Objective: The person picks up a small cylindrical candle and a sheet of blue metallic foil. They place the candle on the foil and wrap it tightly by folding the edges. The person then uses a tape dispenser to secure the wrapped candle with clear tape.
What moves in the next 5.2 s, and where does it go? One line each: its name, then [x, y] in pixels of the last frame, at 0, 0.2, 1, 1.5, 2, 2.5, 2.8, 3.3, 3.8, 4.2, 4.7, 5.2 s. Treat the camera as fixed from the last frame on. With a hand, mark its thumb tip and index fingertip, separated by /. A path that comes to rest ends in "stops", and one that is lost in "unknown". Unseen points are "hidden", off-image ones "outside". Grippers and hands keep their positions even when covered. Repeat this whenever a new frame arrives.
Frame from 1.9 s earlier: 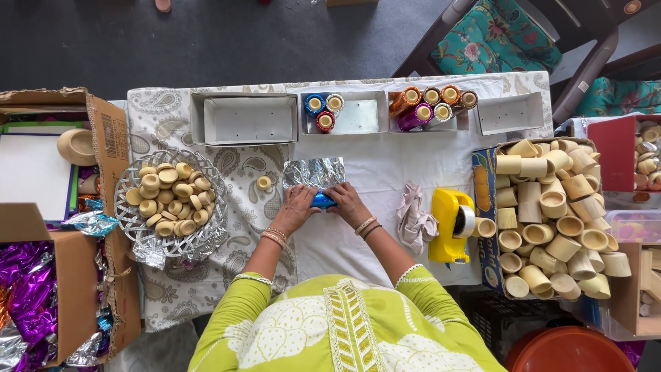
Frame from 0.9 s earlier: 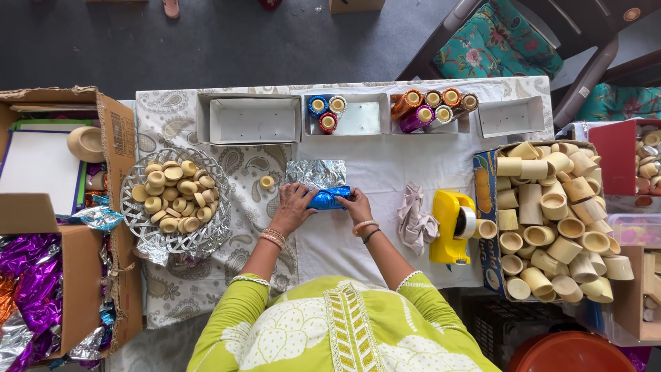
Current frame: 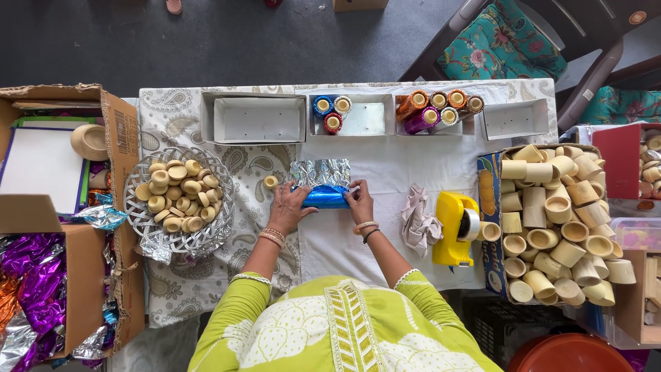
blue metallic foil sheet with candle inside: [321, 188] [321, 188] [318, 186] [319, 188] [322, 189] [326, 188] [326, 186] [334, 186] stops
left hand: [317, 211]/[311, 188] [317, 212]/[310, 189] [295, 190]/[292, 184] [322, 211]/[322, 193] [319, 214]/[316, 195] [321, 212]/[319, 192] [325, 211]/[322, 192] stops
right hand: [346, 193]/[352, 187] [356, 194]/[348, 186] [330, 209]/[320, 190] [329, 215]/[323, 192] [329, 213]/[326, 192] [388, 217]/[391, 209] [500, 265]/[492, 272] [476, 258]/[477, 258] [477, 256]/[477, 257] [479, 268]/[483, 270] [477, 265]/[474, 262] [405, 249]/[408, 248]

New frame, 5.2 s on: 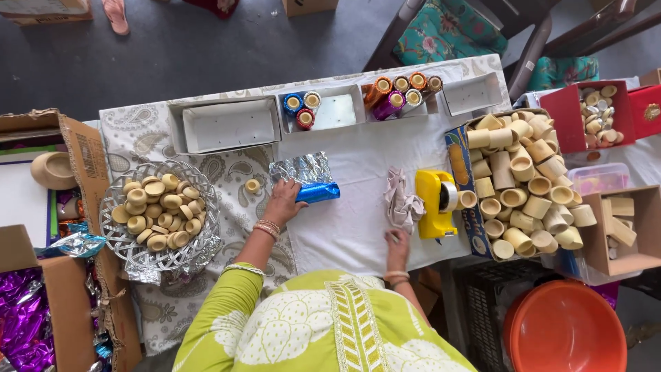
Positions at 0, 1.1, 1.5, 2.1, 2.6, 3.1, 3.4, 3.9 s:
left hand: [308, 207]/[300, 192] [309, 205]/[302, 186] [309, 206]/[303, 186] [309, 205]/[303, 187] [296, 169]/[298, 155] [309, 171]/[308, 172] [312, 188]/[313, 190] [302, 194]/[310, 184]
right hand: [386, 233]/[389, 231] [310, 182]/[312, 179] [313, 183]/[315, 175] [321, 202]/[313, 185] [325, 200]/[312, 183] [323, 195]/[311, 178] [325, 196]/[317, 161] [324, 197]/[328, 186]

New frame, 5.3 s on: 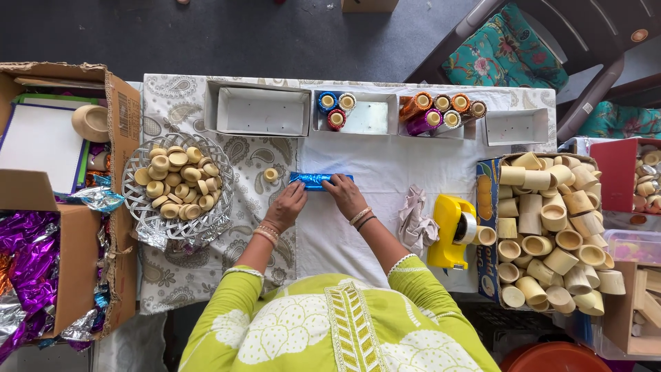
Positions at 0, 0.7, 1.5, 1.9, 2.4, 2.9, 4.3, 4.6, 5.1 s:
left hand: [299, 200]/[305, 188] [287, 180]/[295, 177] [305, 186]/[313, 183] [306, 184]/[313, 180] [310, 171]/[311, 168] [311, 195]/[310, 182] [316, 209]/[311, 194] stops
right hand: [334, 190]/[324, 183] [334, 189]/[325, 185] [352, 186]/[349, 184] [355, 191]/[359, 194] [327, 195]/[319, 183] [330, 198]/[334, 179] [328, 202]/[329, 197] [328, 201]/[326, 193] [323, 195]/[324, 191]

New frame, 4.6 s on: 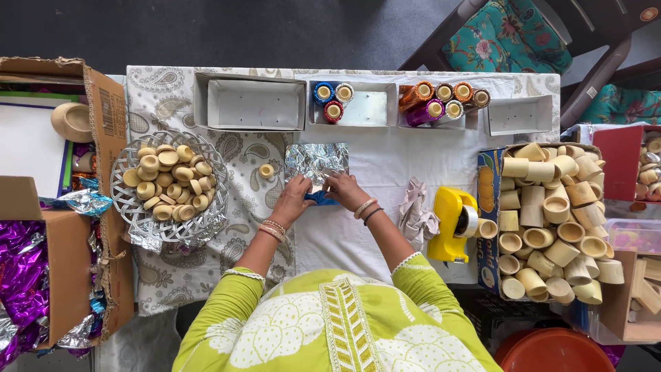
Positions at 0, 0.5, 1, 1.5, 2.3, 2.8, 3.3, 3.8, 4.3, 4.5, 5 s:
left hand: [314, 203]/[308, 190] [315, 202]/[307, 187] [297, 187]/[292, 185] [314, 203]/[321, 192] stops
right hand: [327, 196]/[325, 188] [322, 189]/[323, 185] [324, 193]/[330, 186] [329, 189]/[331, 183] [343, 189]/[343, 185] [431, 229]/[433, 225] [472, 265]/[471, 263] [463, 260]/[465, 258] [472, 258]/[467, 259] [473, 260]/[472, 261] [465, 273]/[469, 272]

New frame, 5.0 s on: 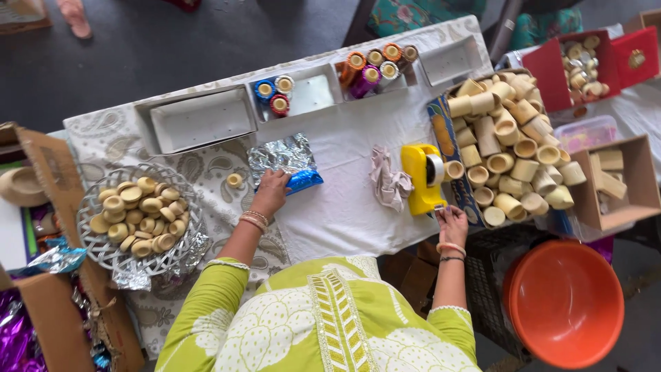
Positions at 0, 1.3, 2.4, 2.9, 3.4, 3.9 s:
right hand: [448, 207]/[452, 206] [435, 206]/[434, 204] [288, 174]/[292, 172] [289, 176]/[290, 170] stops

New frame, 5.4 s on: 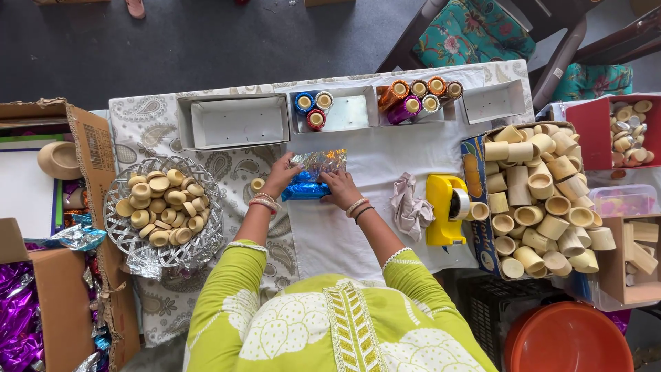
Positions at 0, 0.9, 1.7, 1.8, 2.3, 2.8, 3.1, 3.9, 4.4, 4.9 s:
left hand: [303, 166]/[299, 159] [300, 179]/[300, 171] [292, 189]/[299, 185] [294, 190]/[300, 187] [300, 187]/[298, 181] [295, 178]/[298, 176] [292, 183]/[295, 181] [302, 182]/[310, 178] [298, 180]/[303, 179] [298, 181]/[302, 180]
right hand: [322, 201]/[318, 180] [322, 188]/[343, 143] [328, 187]/[332, 182] [333, 189]/[332, 184] [332, 192]/[326, 188] [330, 181]/[325, 179] [330, 180]/[326, 177] [339, 186]/[334, 182] [329, 180]/[325, 174] [329, 181]/[321, 174]

